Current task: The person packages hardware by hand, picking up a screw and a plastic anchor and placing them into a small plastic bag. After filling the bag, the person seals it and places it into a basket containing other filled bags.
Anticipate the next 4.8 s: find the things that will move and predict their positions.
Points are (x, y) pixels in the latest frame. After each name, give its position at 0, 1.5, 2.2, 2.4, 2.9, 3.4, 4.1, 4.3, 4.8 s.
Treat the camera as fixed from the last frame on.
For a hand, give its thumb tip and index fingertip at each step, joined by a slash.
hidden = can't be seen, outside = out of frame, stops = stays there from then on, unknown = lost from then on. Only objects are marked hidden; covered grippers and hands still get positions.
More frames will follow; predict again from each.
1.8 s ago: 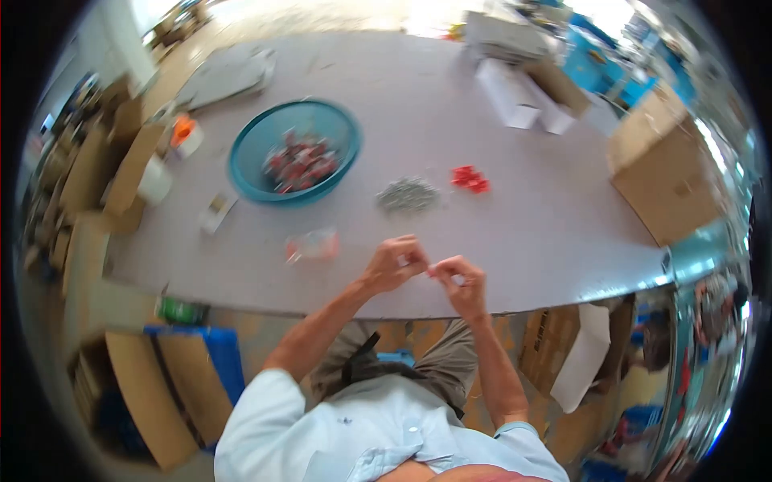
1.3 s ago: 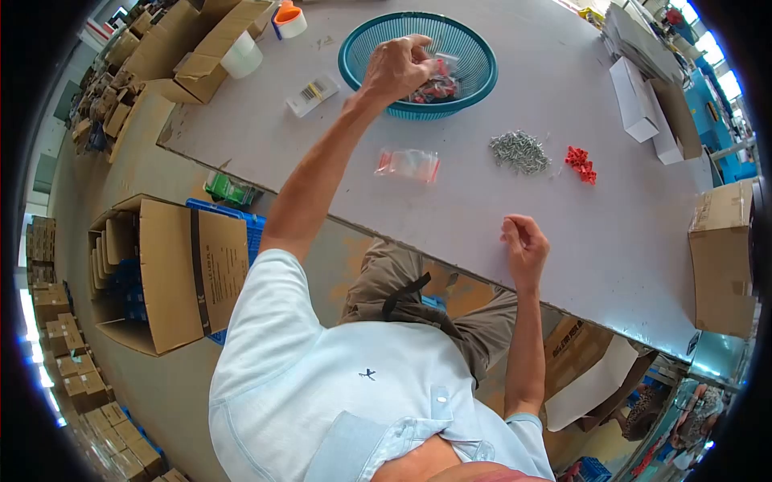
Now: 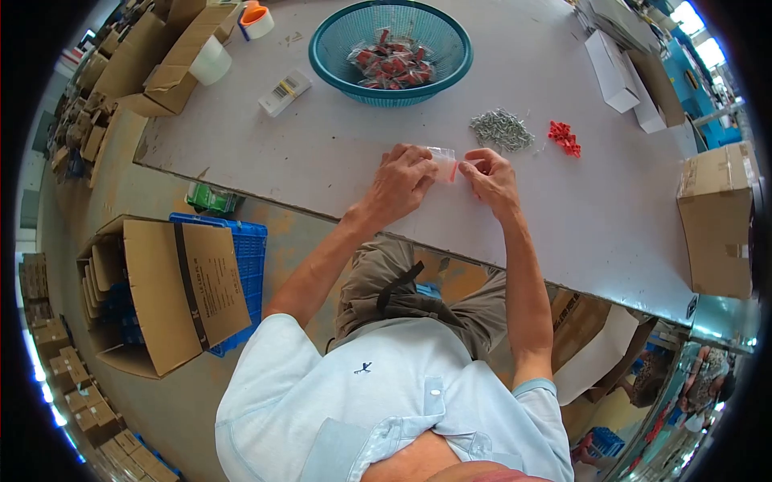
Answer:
small clear zip bag: (449, 169) (547, 223) (552, 241) (550, 238) (540, 222) (538, 236) (541, 229) (535, 227) (536, 212)
left hand: (430, 181)/(433, 170) (523, 214)/(519, 211) (530, 227)/(527, 227) (528, 222)/(525, 222) (533, 230)/(529, 231) (538, 235)/(535, 233) (535, 220)/(532, 217) (525, 219)/(526, 212) (525, 208)/(524, 203)
right hand: (462, 161)/(466, 167) (553, 225)/(559, 218) (561, 252)/(562, 245) (559, 243)/(563, 239) (551, 237)/(549, 233) (549, 234)/(542, 230) (540, 237)/(540, 237) (538, 233)/(540, 234) (558, 207)/(561, 201)

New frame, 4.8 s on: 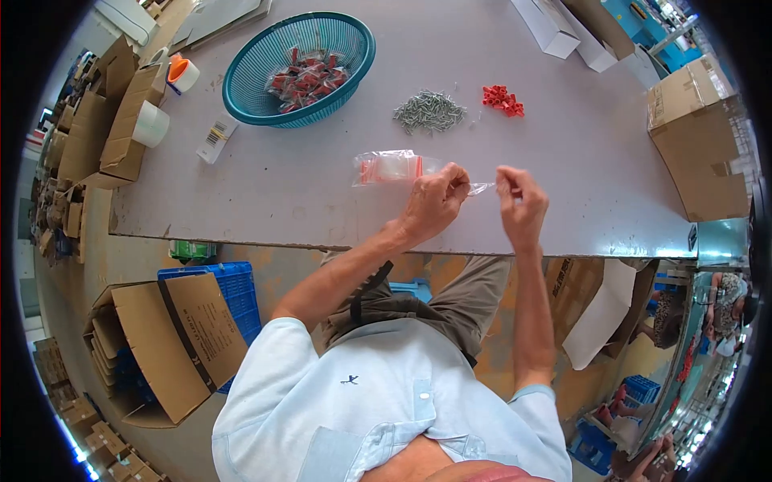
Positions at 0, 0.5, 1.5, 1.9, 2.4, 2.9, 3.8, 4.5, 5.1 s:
small clear zip bag: (478, 188) (461, 170) (464, 164) (457, 155) (460, 158) (460, 158) (464, 167) stops
small silver screw: hidden hidden (454, 112) (473, 133) (461, 162) (463, 163) (464, 168) (467, 167) hidden
left hand: (464, 186)/(462, 182) (450, 169)/(447, 165) (456, 165)/(453, 162) (450, 157)/(447, 156) (453, 160)/(450, 158) (457, 166)/(454, 162) (461, 169)/(458, 168) stops
right hand: (500, 176)/(502, 169) (479, 119)/(468, 97) (457, 116)/(457, 112) (477, 138)/(474, 140) (464, 165)/(461, 165) (467, 162)/(468, 161) (466, 170)/(468, 169) (511, 115)/(518, 107) (508, 118)/(509, 113)

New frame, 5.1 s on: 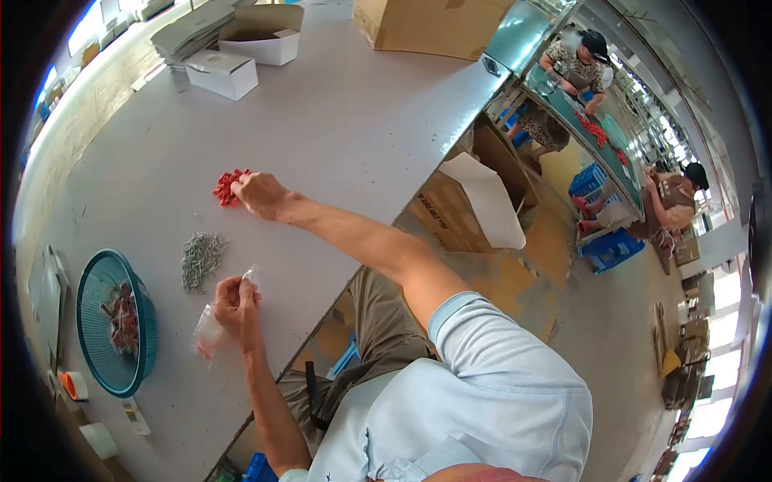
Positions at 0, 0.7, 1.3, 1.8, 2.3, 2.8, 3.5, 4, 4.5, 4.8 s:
red plastic anchor: (238, 181) (258, 254) (246, 268) (249, 276) (256, 278) (256, 277) (257, 277) (256, 281) stops
right hand: (244, 197)/(242, 193) (261, 251)/(257, 248) (247, 273)/(248, 265) (254, 274)/(258, 271) (256, 276)/(256, 270) (259, 275)/(260, 275) (259, 271)/(258, 270) (257, 282)/(256, 279) stops

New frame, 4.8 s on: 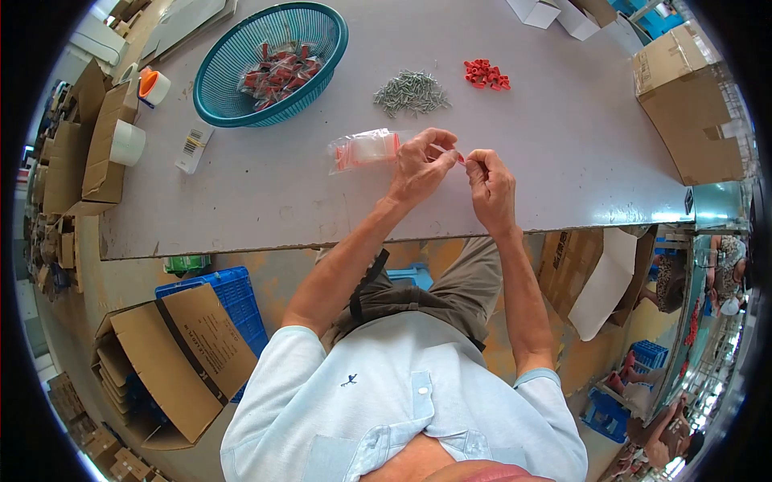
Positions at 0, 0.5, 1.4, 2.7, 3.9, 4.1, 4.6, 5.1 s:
small clear zip bag: (462, 158) (463, 159) (462, 157) (462, 168) (468, 172) (463, 173) (439, 147) hidden
red plastic anchor: (462, 160) (462, 160) (466, 154) (461, 170) (462, 177) (459, 178) (435, 149) hidden
left hand: (453, 151)/(452, 141) (453, 154)/(454, 149) (441, 138)/(440, 130) (456, 164)/(455, 143) (463, 168)/(462, 165) (459, 168)/(460, 162) (411, 161)/(407, 157) (386, 187)/(387, 169)
right hand: (470, 161)/(470, 160) (470, 160)/(472, 159) (477, 157)/(479, 158) (475, 165)/(476, 165) (477, 169)/(476, 169) (474, 171)/(475, 170) (453, 145)/(449, 145) (404, 120)/(402, 109)

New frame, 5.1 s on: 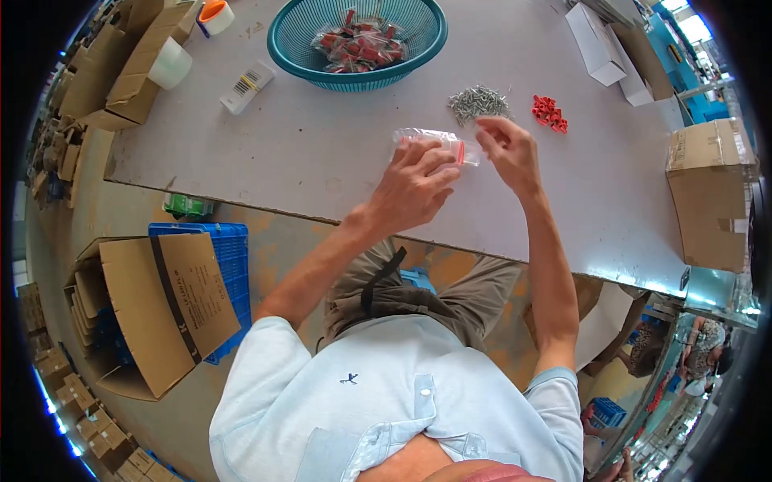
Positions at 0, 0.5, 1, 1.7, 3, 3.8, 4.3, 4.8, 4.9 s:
small clear zip bag: hidden hidden (472, 160) (502, 172) (514, 195) (514, 214) (521, 201) (514, 195) (514, 184)
left hand: (447, 191)/(456, 174) (451, 181)/(463, 161) (453, 174)/(462, 158) (456, 169)/(462, 149) (508, 202)/(501, 201) (513, 214)/(511, 209) (512, 200)/(507, 195) (506, 191)/(504, 187) (504, 183)/(502, 180)
right hand: (480, 133)/(479, 122) (500, 193)/(505, 174) (484, 161)/(486, 160) (514, 173)/(515, 173) (532, 210)/(537, 208) (523, 207)/(515, 206) (520, 210)/(524, 210) (513, 203)/(516, 200) (521, 194)/(523, 187)

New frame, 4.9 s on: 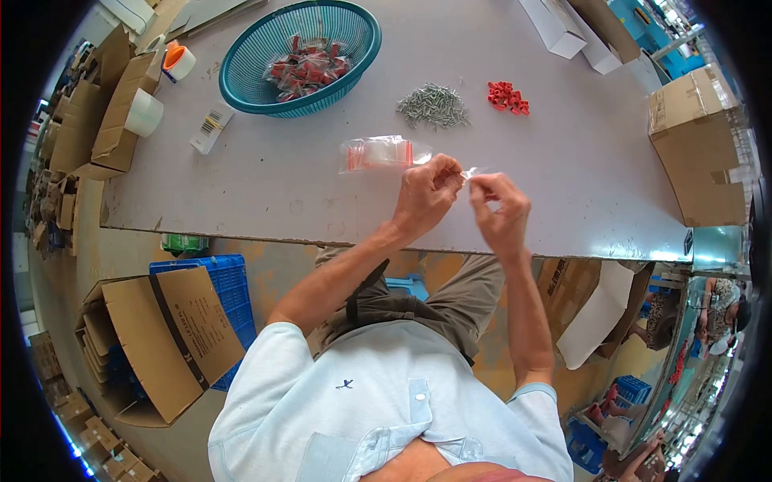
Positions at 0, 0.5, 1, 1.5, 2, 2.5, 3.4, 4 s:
small clear zip bag: (468, 176) (464, 162) (461, 162) (461, 156) (461, 158) (457, 160) (458, 167) (460, 166)
small silver screw: hidden hidden (441, 112) (463, 111) (465, 110) (465, 155) (457, 166) hidden
left hand: (459, 177)/(457, 175) (456, 165)/(454, 161) (455, 161)/(453, 157) stops
right hand: (475, 185)/(475, 178) (462, 121)/(449, 105) (447, 117)/(444, 114) (464, 116)/(464, 115) (464, 115)/(463, 114) (472, 153)/(470, 146) (462, 170)/(464, 169) (465, 171)/(477, 165)

